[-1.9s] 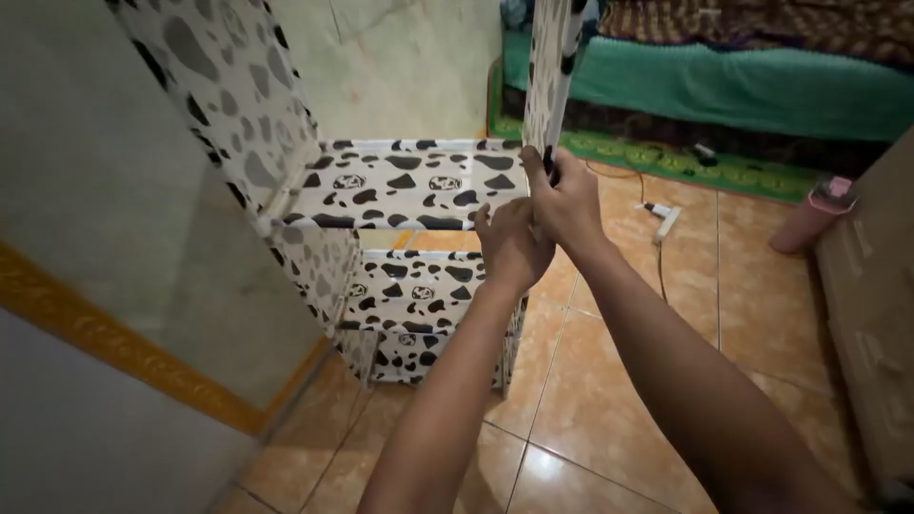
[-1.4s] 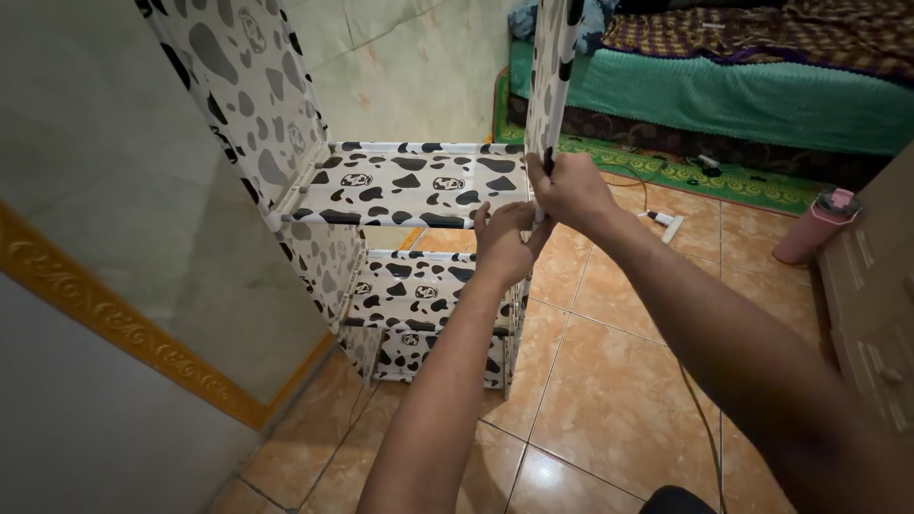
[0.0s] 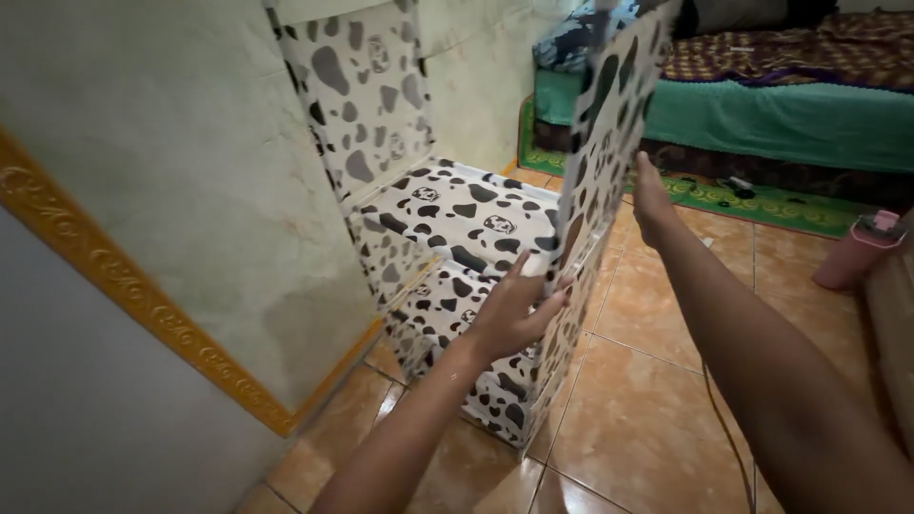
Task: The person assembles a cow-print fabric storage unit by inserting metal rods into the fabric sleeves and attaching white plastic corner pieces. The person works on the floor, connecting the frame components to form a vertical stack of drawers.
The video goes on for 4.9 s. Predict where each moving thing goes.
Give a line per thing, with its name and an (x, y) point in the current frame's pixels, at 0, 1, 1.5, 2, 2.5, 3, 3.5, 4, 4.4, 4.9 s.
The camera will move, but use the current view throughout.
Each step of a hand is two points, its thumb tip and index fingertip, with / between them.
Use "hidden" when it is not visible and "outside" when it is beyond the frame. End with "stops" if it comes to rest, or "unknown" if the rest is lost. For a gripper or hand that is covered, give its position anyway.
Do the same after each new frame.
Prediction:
cow-print fabric shelf rack: (471, 236) (453, 245) (450, 247) (443, 238) (437, 239) (442, 245) (439, 247) (437, 245) stops
left hand: (559, 294)/(562, 302) (390, 258)/(346, 239) (468, 283)/(443, 272) (429, 274)/(421, 281) (430, 275)/(427, 267) (431, 272)/(428, 279) (432, 272)/(428, 279) (436, 271)/(433, 276) (442, 277)/(432, 270) (449, 275)/(436, 277)
right hand: (641, 156)/(634, 160) (506, 238)/(507, 260) (425, 222)/(427, 223) (379, 220)/(401, 234) (375, 212)/(402, 238) (389, 211)/(415, 239) (389, 207)/(419, 238) (389, 203)/(417, 233) (396, 192)/(415, 238) (401, 187)/(418, 242)

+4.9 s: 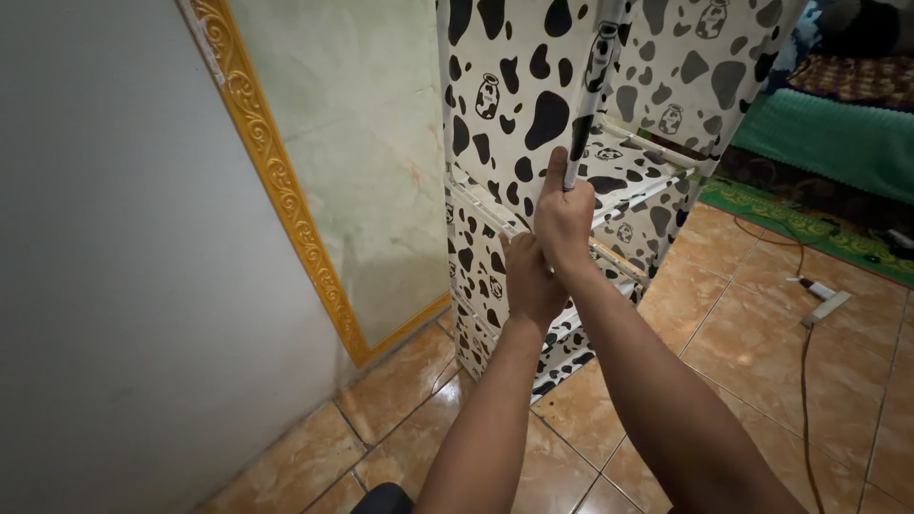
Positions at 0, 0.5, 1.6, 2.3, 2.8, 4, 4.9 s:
cow-print fabric shelf rack: (568, 214) (571, 217) (570, 204) (571, 197) (579, 196) (609, 196) (605, 206)
left hand: (574, 253)/(559, 252) (574, 254)/(559, 257) (568, 242)/(559, 257) (567, 240)/(558, 249) (517, 234)/(504, 244) (633, 21)/(625, 20) (701, 50)/(690, 49)
right hand: (557, 153)/(555, 212) (557, 151)/(554, 206) (606, 77)/(606, 92) outside outside/(597, 17) outside outside

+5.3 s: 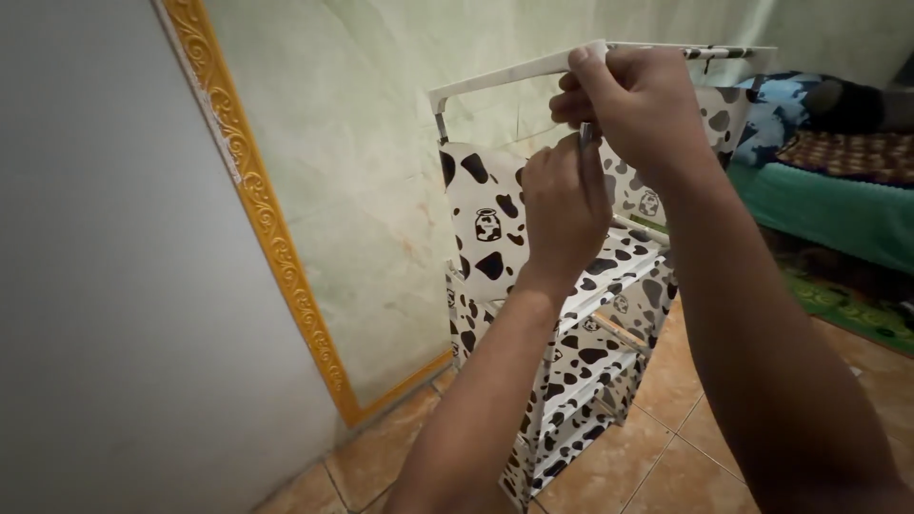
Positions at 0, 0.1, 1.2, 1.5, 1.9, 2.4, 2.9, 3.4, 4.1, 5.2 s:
cow-print fabric shelf rack: (564, 300) (568, 301) (575, 307) (583, 300) (582, 303) (576, 305) (572, 304) (577, 312) (575, 303) (584, 312)
cow-print shelf panel with white end bars: (614, 54) (619, 59) (604, 71) (621, 68) (619, 69) (617, 78) (613, 73) (617, 73) (618, 62) (625, 84)
left hand: (598, 157)/(595, 147) (601, 148)/(597, 144) (482, 120)/(503, 125) (507, 118)/(528, 134) (499, 129)/(531, 138) (509, 129)/(534, 143) (510, 123)/(532, 139) (516, 124)/(531, 140) (512, 133)/(525, 142) (507, 237)/(510, 226)
right hand: (582, 50)/(569, 82) (595, 58)/(578, 89) (784, 52)/(733, 101) (807, 67)/(766, 88) (735, 97)/(737, 105) (585, 101)/(570, 108) (557, 95)/(547, 105) (556, 94)/(551, 89) (518, 77)/(519, 75) (772, 180)/(771, 181)

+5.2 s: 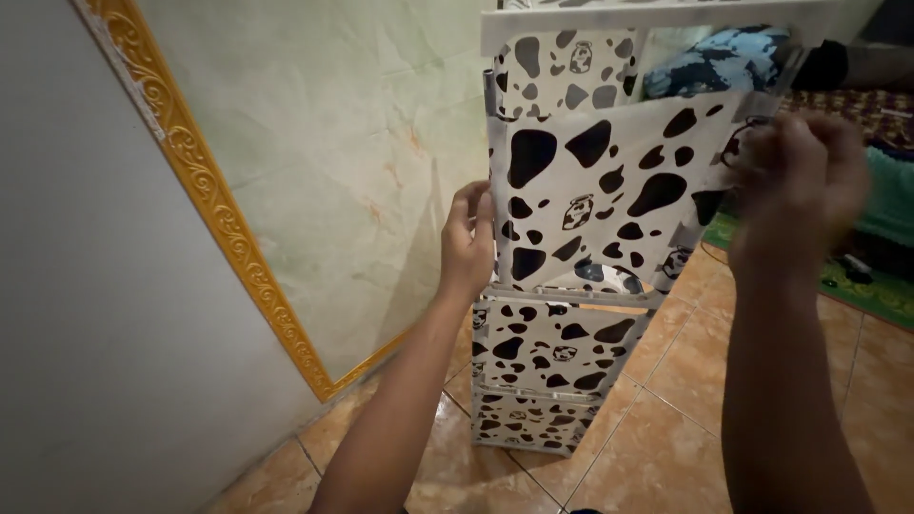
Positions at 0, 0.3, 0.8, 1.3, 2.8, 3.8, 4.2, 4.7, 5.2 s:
cow-print fabric shelf rack: (571, 278) (573, 282) (551, 265) (503, 279) (451, 268) (512, 267) (535, 267) stops
cow-print shelf panel with white end bars: (628, 9) (634, 20) (590, 10) outside outside outside outside (532, 1) (514, 4)
left hand: (487, 197)/(489, 184) (489, 253)/(485, 241) (465, 259)/(456, 249) (376, 168)/(362, 155) (226, 52)/(247, 62) (402, 20)/outside (771, 52)/(755, 43) (779, 55)/(718, 66) (768, 44)/(711, 47)
right hand: (792, 127)/(787, 129) (685, 237)/(700, 218) (620, 297)/(619, 286) (499, 277)/(498, 285) (660, 53)/(650, 49) (726, 85)/(688, 95) (707, 90)/(672, 81) (694, 93)/(663, 99) (696, 89)/(656, 112)

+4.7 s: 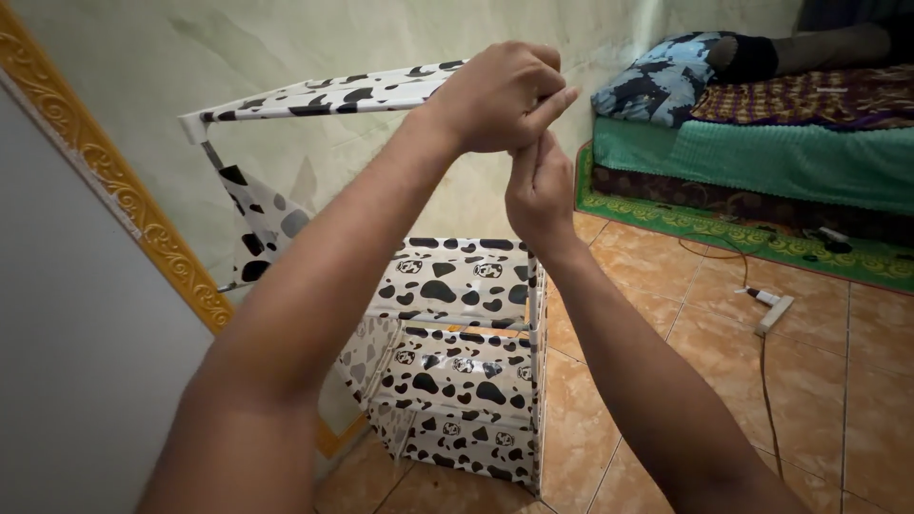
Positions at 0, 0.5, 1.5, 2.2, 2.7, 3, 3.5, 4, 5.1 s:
cow-print fabric shelf rack: (443, 293) (441, 293) (438, 282) (498, 290) (470, 280) (478, 282) (479, 286) (476, 286) (464, 294)
cow-print shelf panel with white end bars: (378, 90) (370, 93) (364, 94) (459, 75) (446, 68) (429, 72) (430, 73) (418, 77) (441, 73)
left hand: (571, 95)/(538, 108) (568, 87)/(531, 95) (501, 82)/(492, 63) (374, 84)/(373, 71) (410, 49)/(400, 41) (582, 63)/(563, 50) (583, 70)/(549, 76) (582, 53)/(541, 53) (328, 98)/(345, 108)
right hand: (523, 132)/(511, 139) (523, 129)/(510, 149) (537, 63)/(526, 72) (607, 82)/(600, 90) (560, 91)/(540, 101) (567, 97)/(542, 96) (566, 95)/(542, 108) (556, 94)/(544, 125) (557, 53)/(554, 40)

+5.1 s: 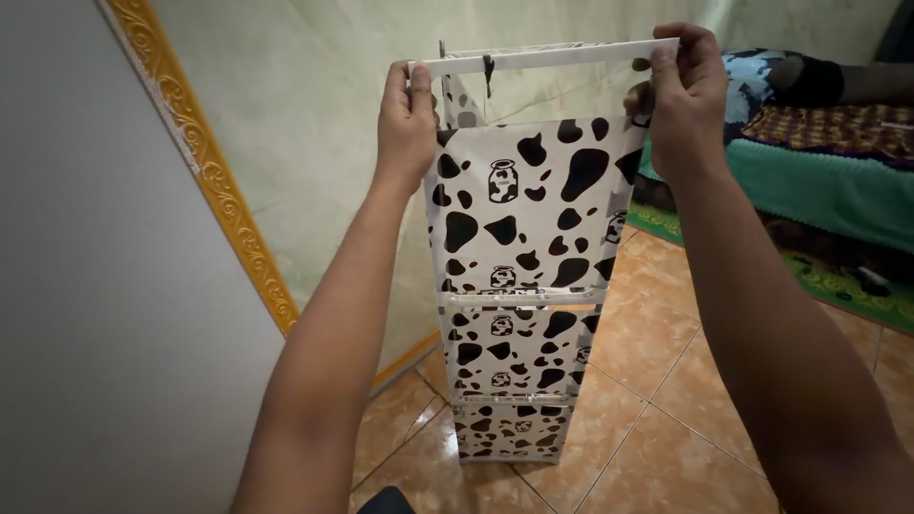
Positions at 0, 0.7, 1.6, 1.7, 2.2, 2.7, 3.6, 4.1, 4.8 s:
cow-print fabric shelf rack: (521, 278) (517, 281) (547, 270) stops
cow-print shelf panel with white end bars: (536, 56) (532, 55) (437, 35) (399, 69) (267, 256) (284, 389) outside outside outside
left hand: (421, 68)/(432, 80) (417, 29)/(435, 56) (292, 42)/(320, 46) (263, 83)/(291, 81) (203, 385)/(193, 354) outside/(219, 509) outside/(107, 502) outside outside
right hand: (659, 48)/(657, 35) (667, 30)/(661, 37) (592, 61)/(596, 59) (550, 109)/(552, 102) (414, 367)/(419, 337) (394, 491)/(386, 470) (355, 495)/(361, 485) outside/(213, 496) (205, 508)/(230, 506)

